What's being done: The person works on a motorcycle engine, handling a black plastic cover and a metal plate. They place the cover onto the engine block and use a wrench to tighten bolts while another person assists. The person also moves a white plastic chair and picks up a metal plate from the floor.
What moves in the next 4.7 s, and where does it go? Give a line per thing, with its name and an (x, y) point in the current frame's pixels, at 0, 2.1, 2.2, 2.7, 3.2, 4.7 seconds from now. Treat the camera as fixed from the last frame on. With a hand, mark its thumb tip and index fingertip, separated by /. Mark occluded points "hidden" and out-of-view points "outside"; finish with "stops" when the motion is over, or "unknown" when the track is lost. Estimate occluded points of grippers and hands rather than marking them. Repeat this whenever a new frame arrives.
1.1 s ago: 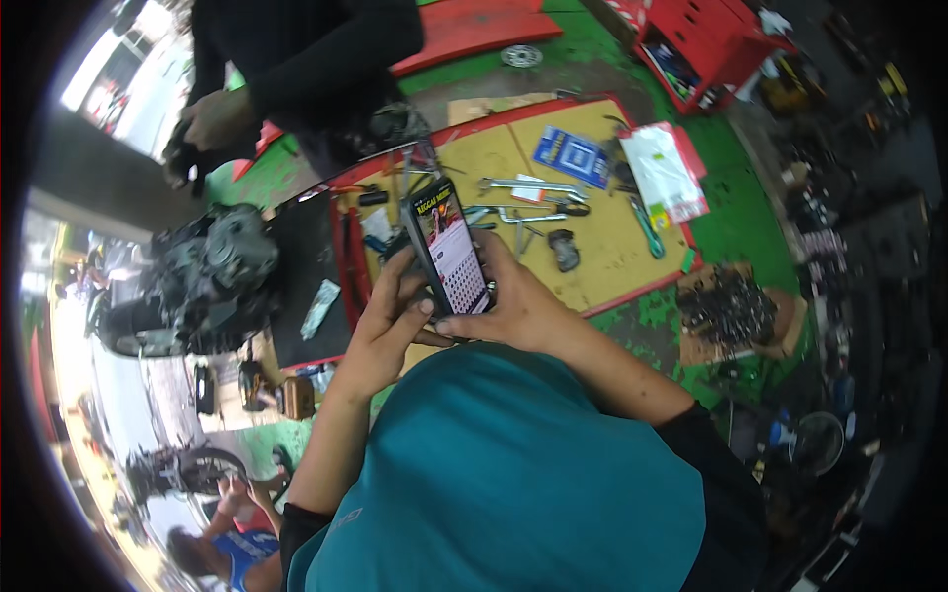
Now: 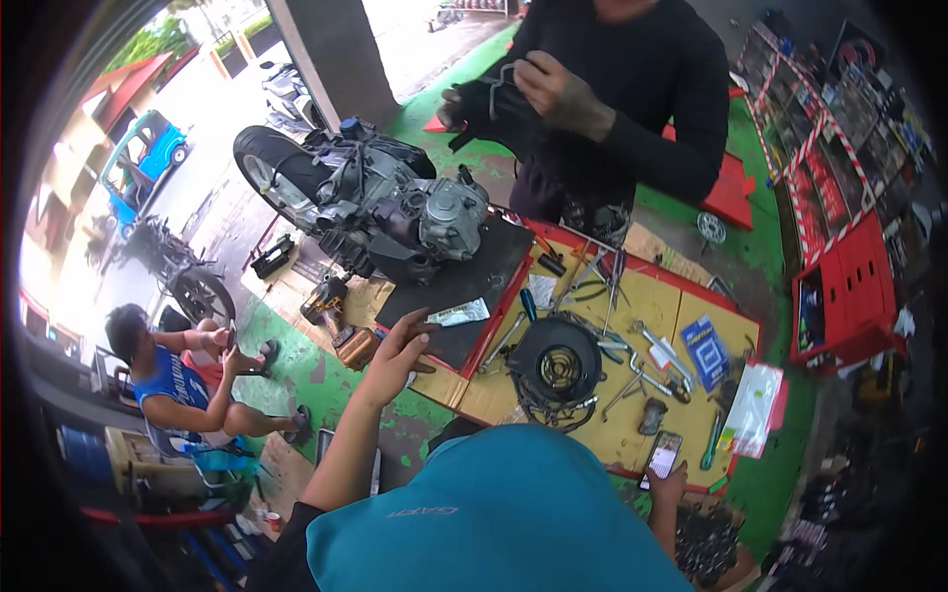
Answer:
dusty gray molded engine shroud: hidden (333, 504) (333, 504) (333, 504) (333, 504) (309, 483)
left hand: (424, 336)/(425, 311) (409, 526)/(404, 526) (436, 545)/(430, 546) (378, 523)/(373, 522) (345, 528)/(344, 529) (309, 500)/(306, 497)
right hand: (647, 474)/(688, 462) (517, 366)/(517, 360) (501, 378)/(501, 374) (463, 419)/(464, 409) (321, 362)/(303, 347) (342, 339)/(324, 316)

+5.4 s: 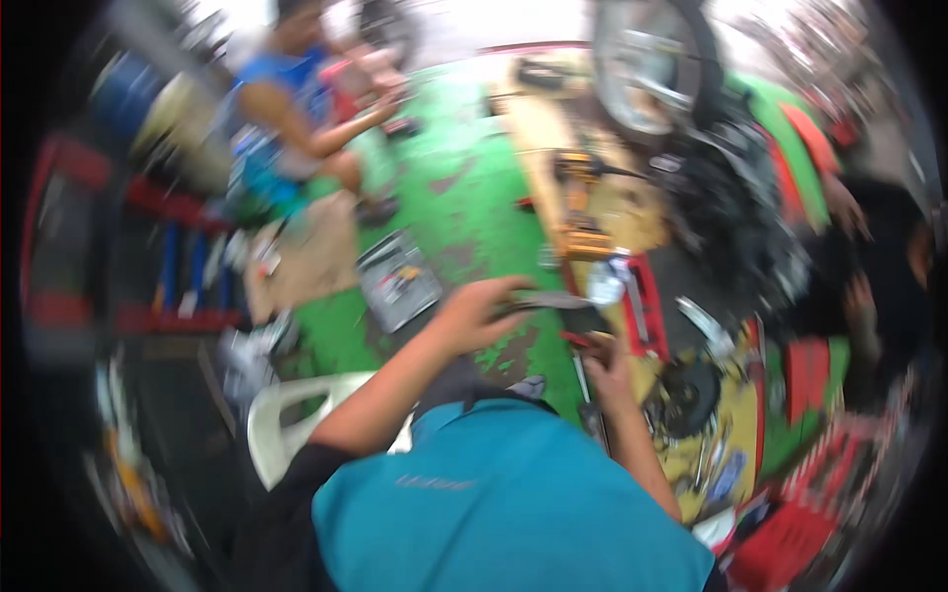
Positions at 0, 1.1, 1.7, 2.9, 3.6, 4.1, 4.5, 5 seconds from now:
dusty gray molded engine shroud: (545, 303) (589, 192) stops
translucent plate with metal bracket: (286, 326) (286, 326) (286, 326) (286, 326) (287, 334) (292, 307) (289, 260) (361, 199)
left hand: (523, 317)/(532, 283) (386, 350)/(369, 327) (364, 369)/(346, 361) (280, 301)/(278, 303) (296, 310)/(293, 313) (308, 293)/(305, 292) (308, 263)/(307, 253) (314, 273)/(335, 232)
right hand: (586, 354)/(596, 327) (660, 235)/(645, 214) (650, 265)/(650, 247) (480, 284)/(488, 270) (385, 288)/(394, 279) (386, 287)/(395, 277) (437, 285)/(448, 278) (402, 243)/(377, 251)

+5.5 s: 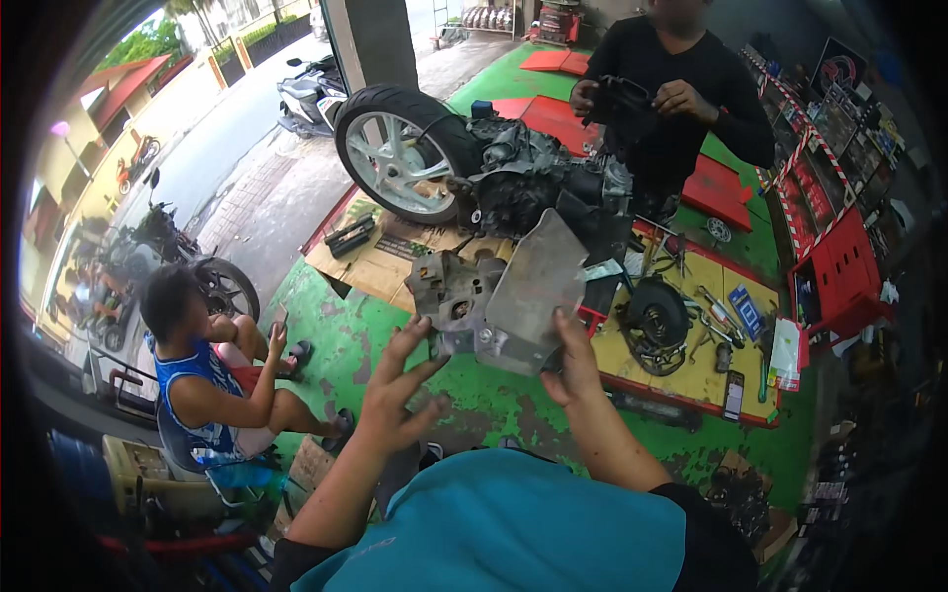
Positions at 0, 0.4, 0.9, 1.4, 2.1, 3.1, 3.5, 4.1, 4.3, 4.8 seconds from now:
translucent plate with metal bracket: (530, 293) (533, 228) (454, 188) (476, 196) (440, 171) (367, 196) (372, 258) (388, 253) stops
left hand: (446, 402)/(435, 349) (484, 296)/(464, 247) (426, 196)/(428, 178) (458, 185)/(461, 162) (422, 182)/(440, 174) (335, 210)/(346, 202) (351, 268)/(351, 271) (366, 282)/(358, 287) (370, 284)/(365, 287) (460, 321)/(448, 307)
right hand: (560, 314)/(543, 300) (580, 270)/(583, 252) (463, 245)/(472, 232) (485, 241)/(492, 204) (457, 231)/(468, 184) (516, 280)/(526, 256) (527, 312)/(534, 292) (550, 341)/(563, 329) (576, 348)/(585, 339) (624, 409)/(628, 423)

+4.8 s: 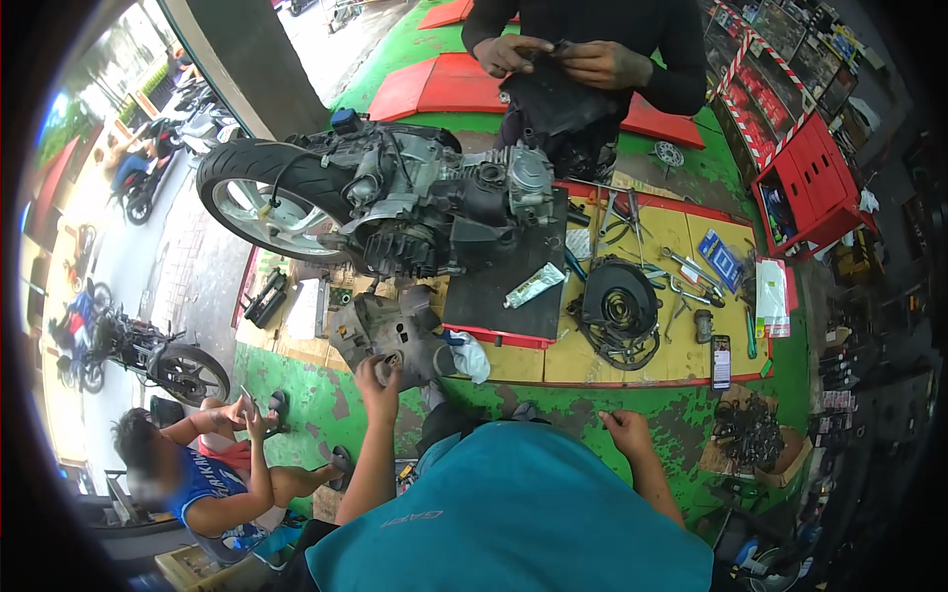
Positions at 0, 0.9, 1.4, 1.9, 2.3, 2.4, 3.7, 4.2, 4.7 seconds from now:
left hand: (399, 369)/(381, 358) (433, 379)/(398, 339) (429, 383)/(399, 348) (421, 384)/(403, 359) (403, 367)/(391, 348) (399, 364)/(391, 347) (421, 378)/(400, 361) (416, 379)/(397, 360) (405, 375)/(388, 358)
right hand: (601, 416)/(609, 426) (612, 415)/(610, 418) (571, 402)/(584, 374) (570, 402)/(584, 374) (569, 394)/(584, 381) (571, 389)/(583, 387) (595, 320)/(595, 317) (619, 328)/(621, 326) (625, 332)/(627, 328)

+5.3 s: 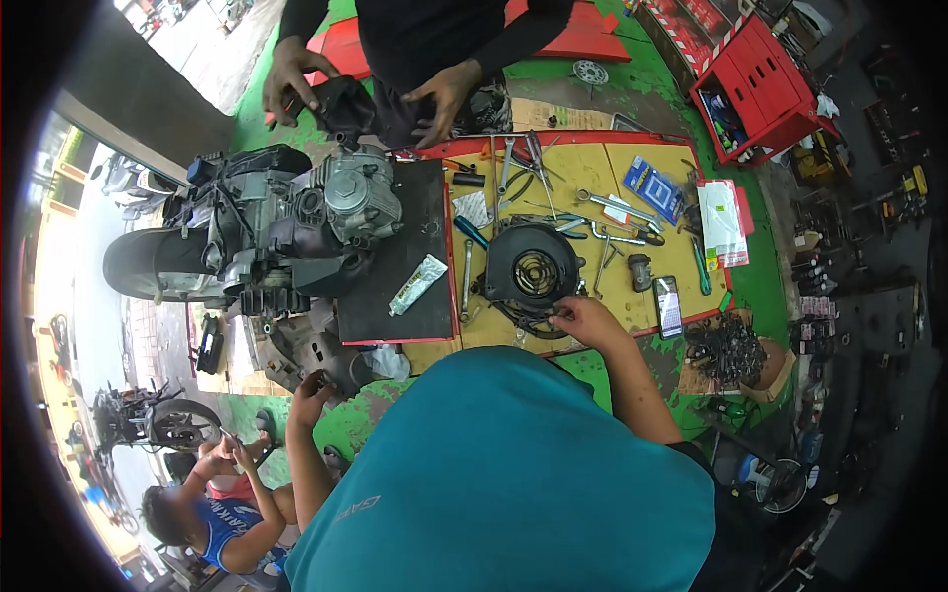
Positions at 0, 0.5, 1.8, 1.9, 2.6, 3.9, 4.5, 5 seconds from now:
left hand: (331, 387)/(321, 371) (328, 391)/(320, 371) (321, 384)/(307, 369) (322, 383)/(308, 369) (323, 380)/(306, 368) (353, 380)/(322, 375) stops
right hand: (551, 321)/(556, 309) (606, 327)/(640, 306) (621, 326)/(653, 313) (620, 326)/(652, 313) (615, 313)/(636, 300) (614, 315)/(629, 307) stops

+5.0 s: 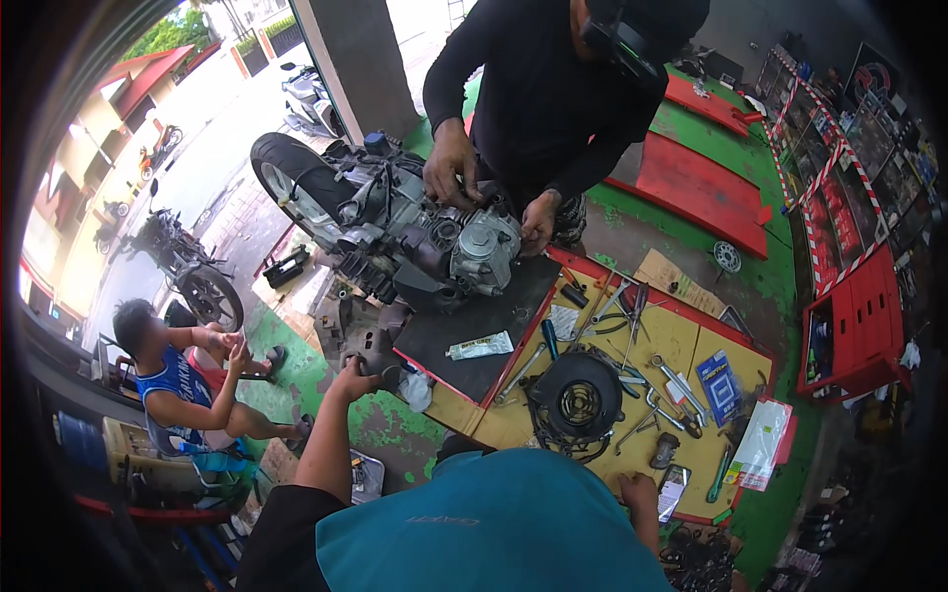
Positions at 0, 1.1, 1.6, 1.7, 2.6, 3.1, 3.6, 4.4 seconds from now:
black plastic engine cover: (489, 198) (489, 198) (495, 206) (501, 203) (497, 207) (496, 204) (500, 212) (513, 217)
left hand: (380, 381)/(357, 360) (392, 272)/(390, 245) (465, 217)/(500, 190) (469, 214)/(504, 189) (478, 213)/(503, 187) (482, 210)/(505, 179) (486, 214)/(505, 186) (488, 199)/(519, 177)
right hand: (620, 476)/(632, 479) (632, 399)/(648, 391) (504, 221)/(511, 198) (505, 221)/(516, 194) (511, 219)/(518, 203) (509, 223)/(515, 211) (511, 224)/(516, 211) (522, 224)/(529, 212)

